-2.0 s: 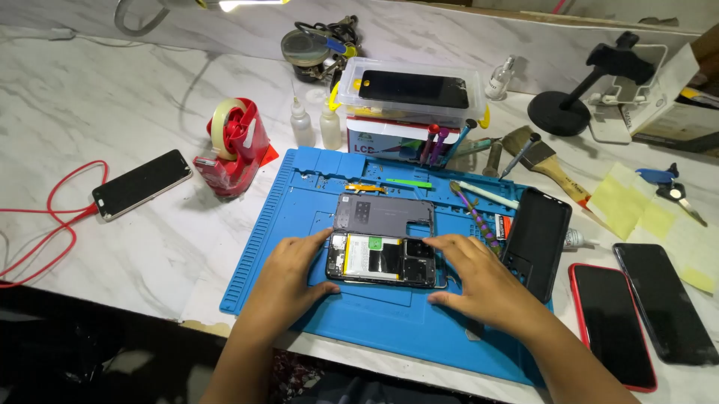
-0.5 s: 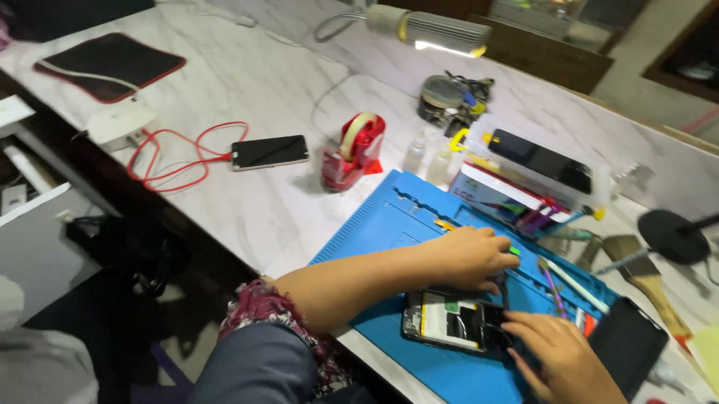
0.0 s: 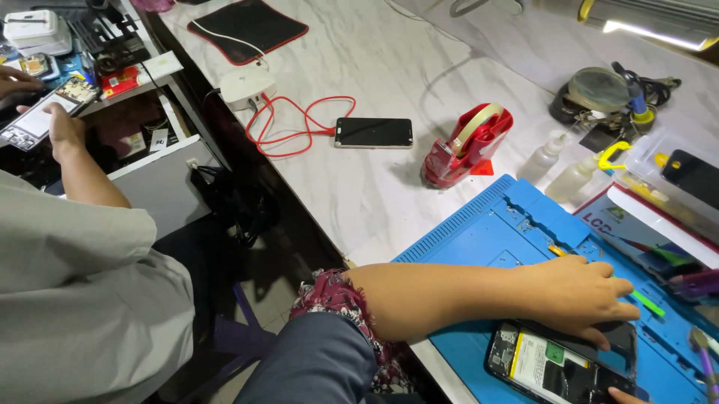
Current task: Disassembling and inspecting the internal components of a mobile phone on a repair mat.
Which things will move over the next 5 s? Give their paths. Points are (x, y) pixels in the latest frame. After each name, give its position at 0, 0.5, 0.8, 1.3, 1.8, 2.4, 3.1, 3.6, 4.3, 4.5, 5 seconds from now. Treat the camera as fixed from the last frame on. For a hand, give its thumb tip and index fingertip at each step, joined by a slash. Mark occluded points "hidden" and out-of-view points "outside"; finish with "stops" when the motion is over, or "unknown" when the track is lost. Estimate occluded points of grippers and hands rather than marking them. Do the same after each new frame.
opened phone with exposed battery: (548, 368) (545, 370) (543, 371) (542, 368) (541, 369) (552, 348) (560, 342) (549, 349) (557, 371) stops
gray phone back cover: (601, 340) (604, 339) (585, 328) (601, 328) (606, 330) (617, 265) (599, 243) (603, 280) (557, 267) (550, 275) (541, 293)
left hand: (604, 351)/(631, 315) (604, 359)/(629, 320) (615, 328)/(619, 301) (643, 323)/(617, 315) (640, 312)/(616, 312) (637, 235)/(619, 238) (612, 204)/(598, 211) (633, 244)/(621, 246) (603, 240)/(578, 238) (601, 253)/(585, 250) (588, 283)/(588, 285)

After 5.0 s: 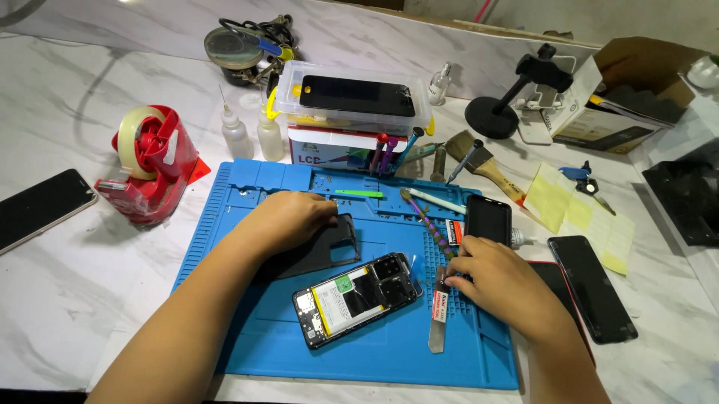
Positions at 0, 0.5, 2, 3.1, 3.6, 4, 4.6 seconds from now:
black phone case: (489, 230) (489, 230) (486, 251) (490, 246) (481, 253) (482, 254) (493, 223)
flat metal pry tool with red label: (439, 309) (445, 311) (422, 253) stops
left hand: (328, 219)/(331, 219) (333, 222)/(340, 218) (280, 171)/(280, 166) (277, 165)/(266, 173) (269, 171)/(263, 175) (267, 173)/(264, 170) (285, 191)/(283, 173)
right hand: (449, 281)/(450, 274) (453, 298)/(436, 283) (510, 245)/(508, 218) (506, 234)/(499, 220) (491, 242)/(488, 224) (491, 243)/(489, 228) (491, 223)/(503, 208)

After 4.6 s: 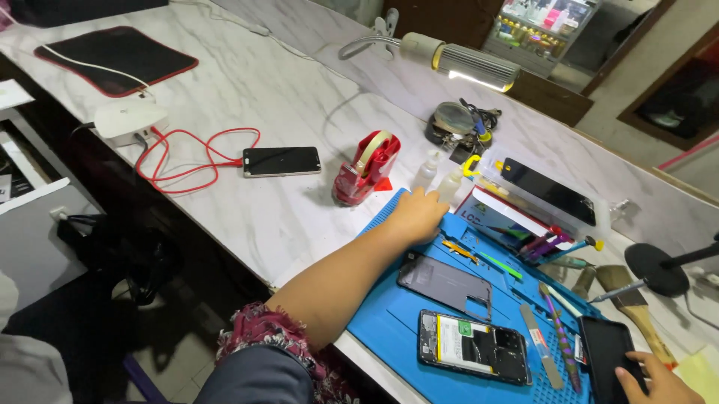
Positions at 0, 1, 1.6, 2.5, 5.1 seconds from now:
black phone case: (611, 361) (606, 376) (582, 354) (617, 359) (602, 370)
left hand: (437, 226)/(441, 213) (426, 211)/(433, 211) (425, 211)/(430, 210) (485, 321)/(482, 285) (467, 376)/(503, 320)
right hand: (608, 362)/(627, 355) (611, 366)/(620, 355) (603, 365)/(607, 339) (541, 376)/(557, 322) unknown

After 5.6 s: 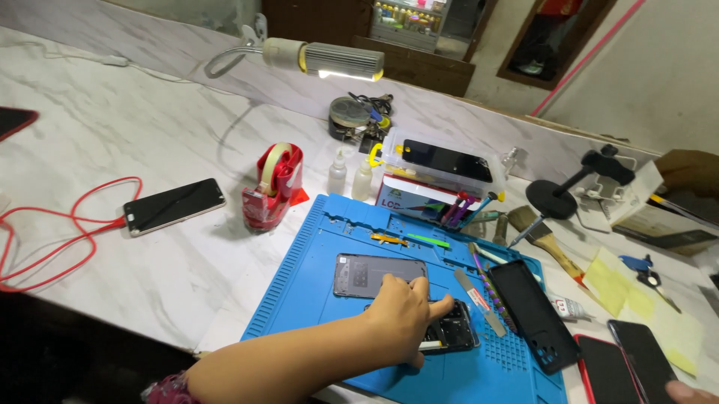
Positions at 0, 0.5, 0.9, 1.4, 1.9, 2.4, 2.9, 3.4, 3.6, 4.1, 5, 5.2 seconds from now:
left hand: (422, 368)/(446, 298) (418, 364)/(443, 291) (411, 363)/(438, 293) (407, 362)/(436, 293) (406, 364)/(436, 294) (405, 364)/(436, 294) (404, 365)/(436, 295) (408, 367)/(438, 294) (410, 366)/(439, 295) (414, 367)/(442, 295) (416, 367)/(449, 298) (419, 371)/(456, 305)

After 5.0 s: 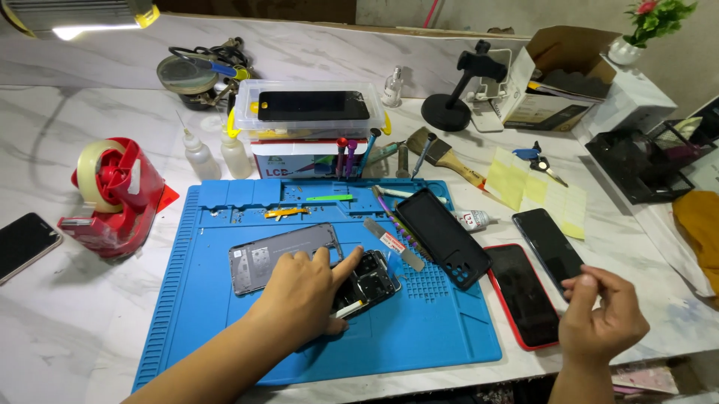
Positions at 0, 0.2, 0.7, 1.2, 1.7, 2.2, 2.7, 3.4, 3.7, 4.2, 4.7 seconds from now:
opened phone with exposed battery: (343, 292) (343, 294) (347, 291) (345, 268) stops
left hand: (345, 328)/(360, 248) (348, 332)/(368, 254) (348, 321)/(364, 250) (344, 286)/(342, 235) (341, 275)/(338, 232) stops
right hand: (588, 275)/(583, 270) (463, 308)/(458, 295) (395, 268)/(376, 249) (406, 265)/(390, 238) (413, 267)/(403, 267) (401, 267)/(391, 271) (408, 267)/(396, 265) (418, 259)/(406, 262) (415, 259)/(405, 262) (416, 263)/(400, 265) (411, 266)/(394, 267)

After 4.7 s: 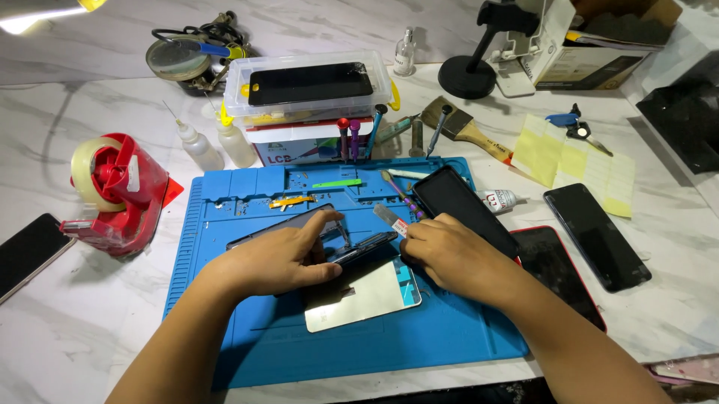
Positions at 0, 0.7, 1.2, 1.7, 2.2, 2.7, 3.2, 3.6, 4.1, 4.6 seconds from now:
opened phone with exposed battery: (343, 259) (341, 259) (366, 293) (358, 296) (359, 304) (359, 311) (355, 322) stops
gray phone back cover: (284, 226) (284, 226) (284, 226) (284, 226) (284, 226) (284, 226) (321, 250) (326, 244) (303, 237) (304, 251)
black phone case: (462, 208) (462, 208) (462, 208) (455, 205) (458, 221) (427, 224) (391, 247) (391, 252) (438, 208) (449, 213)
purple striped small brush: (402, 194) (402, 194) (402, 194) (402, 194) (402, 194) (402, 194) (402, 194) (402, 194) (402, 194) (394, 215)
left hand: (341, 271)/(339, 218) (339, 275)/(338, 221) (362, 333)/(364, 263) (358, 340)/(373, 256) (353, 347)/(376, 261) (370, 340)/(379, 256) (330, 268)/(326, 216) (324, 256)/(327, 203) (309, 245)/(316, 185) (337, 266)/(369, 222)
right hand: (424, 255)/(405, 256) (422, 262)/(403, 257) (422, 247)/(421, 235) (426, 241)/(423, 231) (458, 212)/(461, 193) (428, 263)/(425, 200) (397, 288)/(390, 227) (395, 289)/(382, 224) (432, 228)/(417, 185) (388, 262)/(367, 243)

